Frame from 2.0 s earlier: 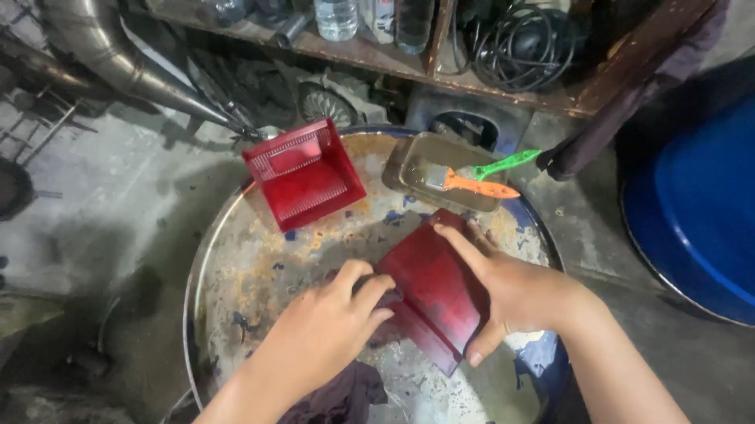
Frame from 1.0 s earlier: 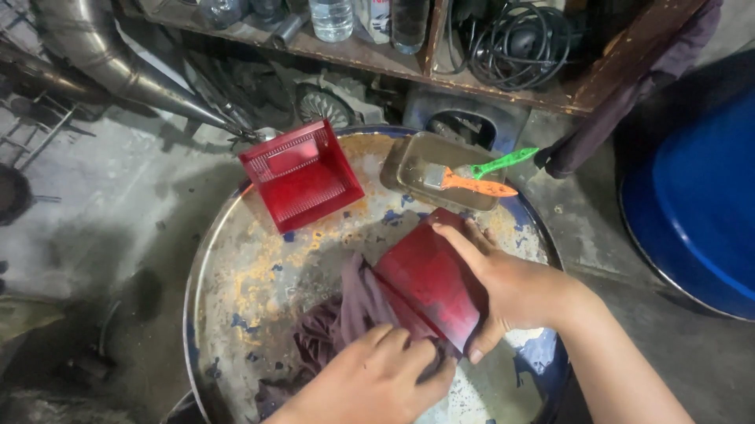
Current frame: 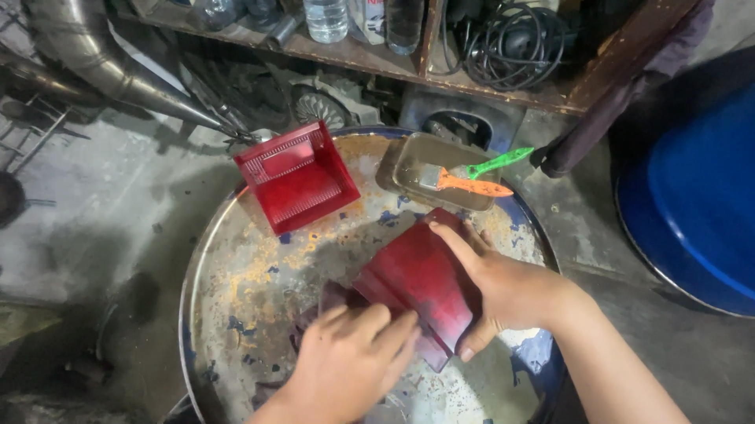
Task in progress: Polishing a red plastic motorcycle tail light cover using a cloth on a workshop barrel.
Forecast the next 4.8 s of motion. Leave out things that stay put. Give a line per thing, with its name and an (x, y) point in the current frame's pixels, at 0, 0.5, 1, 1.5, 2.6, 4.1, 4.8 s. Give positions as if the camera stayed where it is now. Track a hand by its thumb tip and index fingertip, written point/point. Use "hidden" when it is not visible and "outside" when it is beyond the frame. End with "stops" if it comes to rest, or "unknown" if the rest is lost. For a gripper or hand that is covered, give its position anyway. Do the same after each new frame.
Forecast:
dark purple cloth: (330, 302) (353, 404) (322, 337) (346, 408) (336, 389) (353, 394) (328, 378)
left hand: (418, 330)/(414, 319) (401, 322)/(402, 318) (434, 373)/(432, 368) (401, 328)/(414, 320) (367, 286)/(372, 280) (383, 316)/(397, 309) (363, 284)/(361, 283)

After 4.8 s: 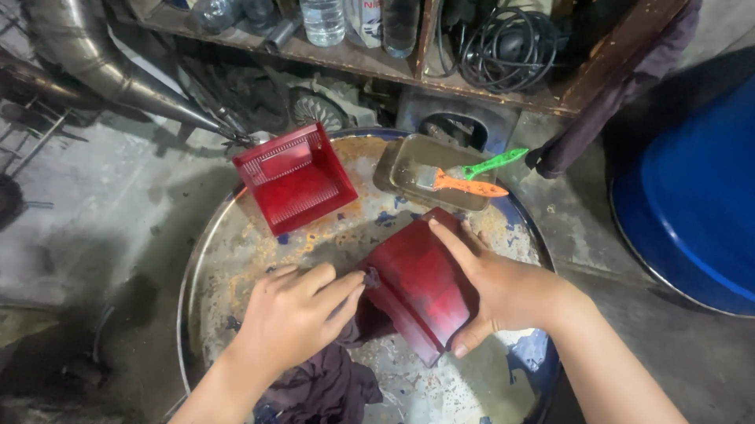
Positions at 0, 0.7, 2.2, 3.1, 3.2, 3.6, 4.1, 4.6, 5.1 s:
dark red plastic tail light cover: (420, 283) (414, 268) (410, 308) (420, 288) (420, 289) (413, 280) (409, 280) (410, 274) (414, 269)
dark purple cloth: (324, 377) (331, 387) (336, 382) (339, 386) (341, 387) (341, 381) (336, 380) (316, 295) (317, 292)
left hand: (358, 283)/(356, 282) (353, 309)/(371, 311) (342, 291)/(359, 292) (386, 320)/(370, 297) (392, 297)/(384, 292) (372, 272)/(371, 266) (377, 282)/(370, 283) (418, 328)/(407, 323) (416, 323)/(407, 310)
right hand: (449, 362)/(431, 218) (451, 335)/(449, 203) (453, 326)/(427, 249) (434, 276)/(432, 224) (429, 289)/(420, 233) (438, 377)/(419, 230) (453, 351)/(414, 232) stops

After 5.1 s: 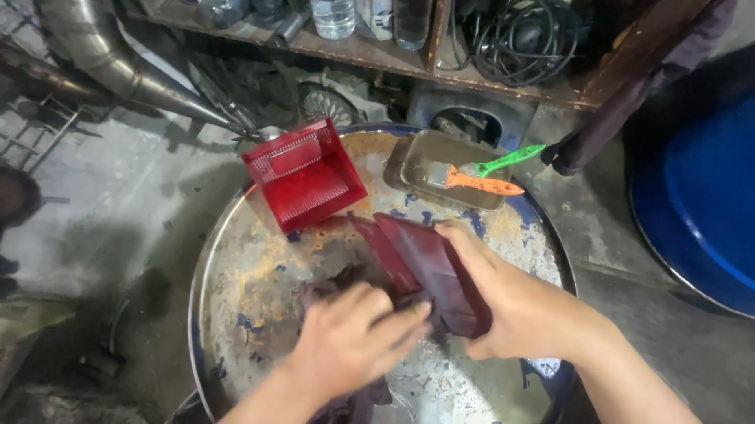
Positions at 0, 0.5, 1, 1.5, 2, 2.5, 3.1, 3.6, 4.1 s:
dark red plastic tail light cover: (427, 270) (422, 285) (418, 289) (416, 289) (406, 281) (402, 281) (414, 278) (414, 272) (403, 272)
dark purple cloth: (328, 292) (352, 391) (331, 360) (341, 371) (327, 300) (323, 305) (354, 388) (350, 388) (325, 301)
left hand: (429, 326)/(420, 312) (395, 301)/(400, 302) (341, 254)/(342, 244) (379, 278)/(365, 251) (431, 326)/(419, 316) (429, 333)/(427, 326) (395, 293)/(389, 283) (386, 280)/(389, 273) (421, 325)/(436, 311)
right hand: (470, 351)/(432, 231) (465, 356)/(426, 232) (463, 363)/(418, 242) (454, 361)/(423, 244) (455, 372)/(422, 247) (453, 370)/(418, 247) (428, 344)/(420, 245) (436, 338)/(423, 225) (452, 353)/(419, 231)

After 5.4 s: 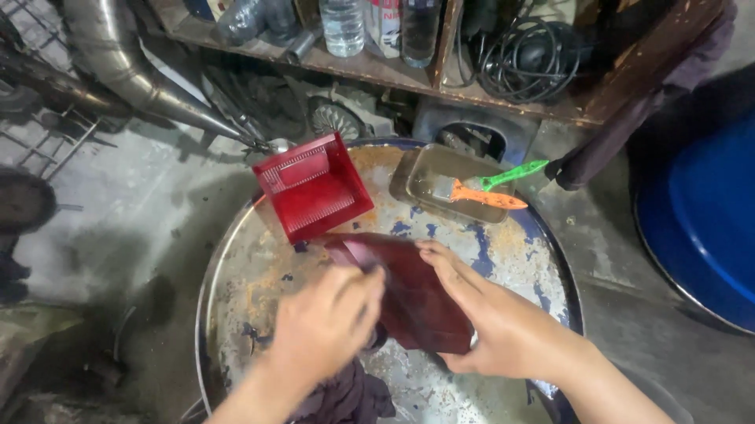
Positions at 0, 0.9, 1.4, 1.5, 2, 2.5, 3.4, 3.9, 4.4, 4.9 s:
dark purple cloth: (348, 386) (339, 372) (340, 373) (347, 389) (337, 305) (346, 376) (348, 380) (328, 304) (336, 371) (333, 362)
left hand: (381, 284)/(378, 274) (370, 280)/(370, 269) (367, 276)/(364, 267) (389, 304)/(386, 296) (408, 341)/(413, 332) (367, 278)/(365, 265) (379, 292)/(370, 284) (402, 315)/(402, 308) (350, 265)/(350, 260) (332, 256)/(334, 248)
right hand: (440, 362)/(417, 250) (438, 355)/(425, 243) (431, 351)/(429, 240) (433, 347)/(435, 238) (446, 357)/(430, 246) (433, 354)/(426, 246) (437, 354)/(425, 248) (444, 348)/(434, 241) (443, 352)/(427, 251) (441, 357)/(419, 252)

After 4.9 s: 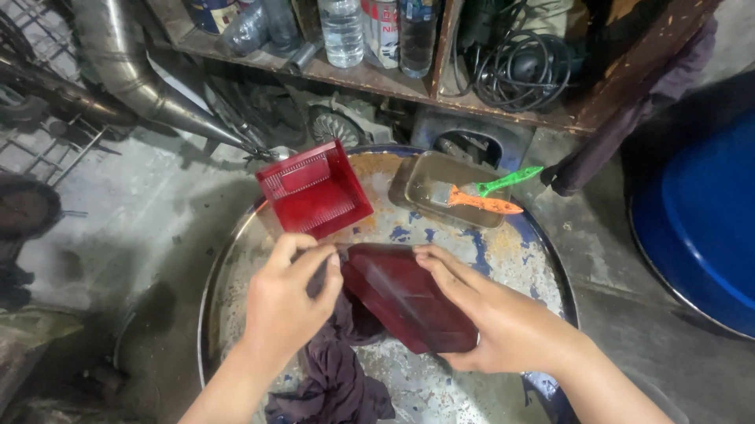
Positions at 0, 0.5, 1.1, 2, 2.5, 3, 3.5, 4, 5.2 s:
dark red plastic tail light cover: (409, 298) (419, 287) (418, 285) (415, 286) (417, 285) (413, 284) (412, 283) (409, 294) (407, 291)
dark purple cloth: (333, 363) (346, 387) (352, 388) (354, 390) (362, 391) (327, 309) (334, 307) (339, 378) (332, 308)
left hand: (332, 259)/(334, 251) (379, 297)/(379, 283) (398, 306)/(383, 300) (349, 300)/(378, 284) (395, 301)/(388, 301) (405, 323)/(394, 334) (405, 331)/(399, 333) (351, 270)/(340, 279) (410, 340)/(387, 357)
right hand: (438, 358)/(415, 254) (441, 345)/(431, 241) (439, 348)/(430, 240) (437, 350)/(427, 244) (440, 353)/(426, 244) (443, 356)/(428, 244) (446, 359)/(432, 242) (433, 361)/(416, 253) (445, 361)/(422, 249)

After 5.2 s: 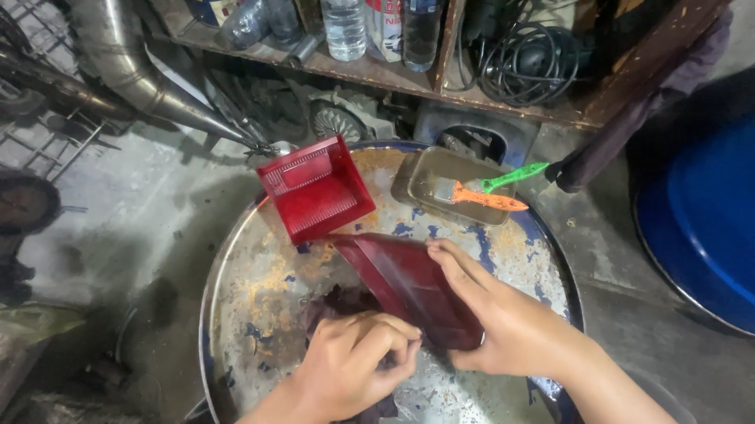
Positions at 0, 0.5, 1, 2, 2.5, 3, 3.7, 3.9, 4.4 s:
dark purple cloth: (336, 306) (341, 378) (339, 383) (351, 397) (347, 391) (343, 386) (356, 400) (355, 399) (328, 309)
left hand: (415, 339)/(392, 356) (353, 272)/(340, 281) (363, 279)/(354, 285) (391, 311)/(387, 310) (377, 300)/(374, 295) (373, 294)/(358, 289) (394, 319)/(386, 316) (395, 318)/(385, 316) (411, 350)/(407, 351)

